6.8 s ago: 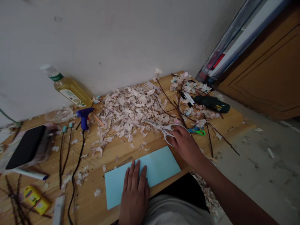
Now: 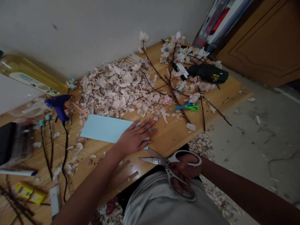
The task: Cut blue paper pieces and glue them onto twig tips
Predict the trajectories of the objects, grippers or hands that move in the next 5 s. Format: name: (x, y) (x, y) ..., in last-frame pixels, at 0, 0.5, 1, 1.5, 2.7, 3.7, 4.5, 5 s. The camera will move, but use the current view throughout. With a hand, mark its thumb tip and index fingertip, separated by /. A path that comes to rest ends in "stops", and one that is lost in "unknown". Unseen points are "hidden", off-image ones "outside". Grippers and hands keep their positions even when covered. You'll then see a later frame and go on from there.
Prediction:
light blue paper sheet: (116, 131) (116, 132) (115, 131) (116, 132) (116, 134) (115, 136) (127, 137) (126, 136)
large white-handled scissors: (171, 167) (171, 168) (167, 165) (178, 164) (193, 169) (180, 160) (190, 159) (192, 161)
left hand: (151, 142)/(157, 131) (151, 142)/(157, 131) (151, 142)/(157, 130) (149, 139)/(156, 130) (109, 142)/(109, 130) (142, 130)/(140, 123) (158, 129)/(155, 129) (159, 136)/(157, 123)
right hand: (178, 173)/(173, 179) (181, 168)/(171, 177) (177, 168)/(170, 182) (187, 164)/(182, 172) (199, 181)/(185, 168) (191, 168)/(182, 159) (203, 166)/(192, 159) (205, 170)/(194, 161)

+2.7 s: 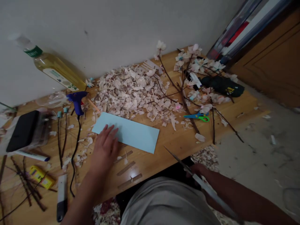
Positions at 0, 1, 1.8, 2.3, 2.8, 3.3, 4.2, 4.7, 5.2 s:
light blue paper sheet: (126, 133) (124, 134) (135, 137) (135, 137) (134, 136) (134, 136) (144, 139) stops
large white-handled scissors: (199, 180) (185, 168) (196, 169) (198, 171) (198, 171) (199, 170) (201, 170) (202, 167) (201, 166)
left hand: (118, 140)/(120, 128) (150, 132)/(148, 125) (167, 133)/(163, 133) (167, 141)/(166, 128) (165, 137)/(163, 135) (165, 134)/(161, 135) (177, 133)/(174, 132) (175, 153)/(184, 146) (175, 152)/(185, 146)
right hand: (205, 193)/(191, 177) (196, 178)/(188, 167) (209, 179)/(198, 169) (211, 183)/(200, 172) (210, 182)/(199, 170) (212, 180)/(200, 169) (216, 177)/(205, 169) (217, 172)/(207, 166) (215, 175)/(202, 160)

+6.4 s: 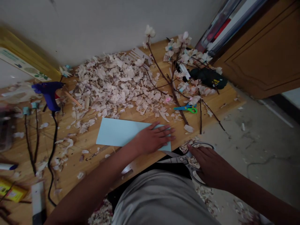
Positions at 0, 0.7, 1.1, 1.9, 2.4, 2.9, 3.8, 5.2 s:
light blue paper sheet: (134, 134) (135, 134) (137, 140) (136, 140) (137, 142) (140, 141) stops
large white-handled scissors: (186, 161) (188, 164) (189, 164) (187, 166) (188, 162) (190, 161) (193, 159) (194, 153)
left hand: (166, 144)/(175, 138) (167, 144)/(176, 138) (170, 143)/(178, 136) (156, 153)/(165, 146) (160, 152)/(167, 144) (161, 146)/(170, 143) stops
right hand: (201, 166)/(188, 147) (200, 171)/(189, 150) (202, 173)/(191, 152) (197, 175)/(192, 170) (200, 168)/(195, 165) (201, 168)/(197, 162) (206, 167)/(200, 163) (208, 158)/(200, 153)

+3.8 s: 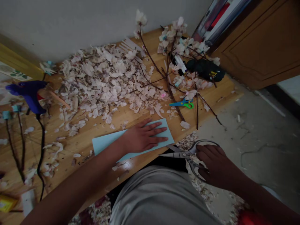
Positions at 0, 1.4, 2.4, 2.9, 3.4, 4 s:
large white-handled scissors: (189, 155) (190, 150) (183, 152) (181, 155) (178, 156) (175, 157)
right hand: (202, 163)/(197, 159) (204, 154)/(196, 149) (194, 155)/(188, 151) (193, 160)/(187, 155) (190, 162)/(184, 156) (188, 162)/(181, 157)

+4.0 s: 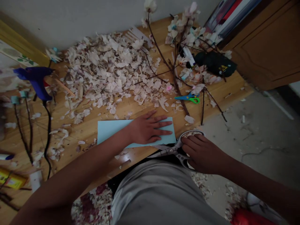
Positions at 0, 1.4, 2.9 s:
light blue paper sheet: (136, 133) (147, 138) (146, 139)
large white-handled scissors: (177, 150) (187, 153) (180, 158)
left hand: (161, 139)/(171, 134) (171, 143)/(182, 135) (162, 146)/(173, 140)
right hand: (190, 156)/(183, 150) (201, 159)/(193, 154) (193, 166)/(188, 161)

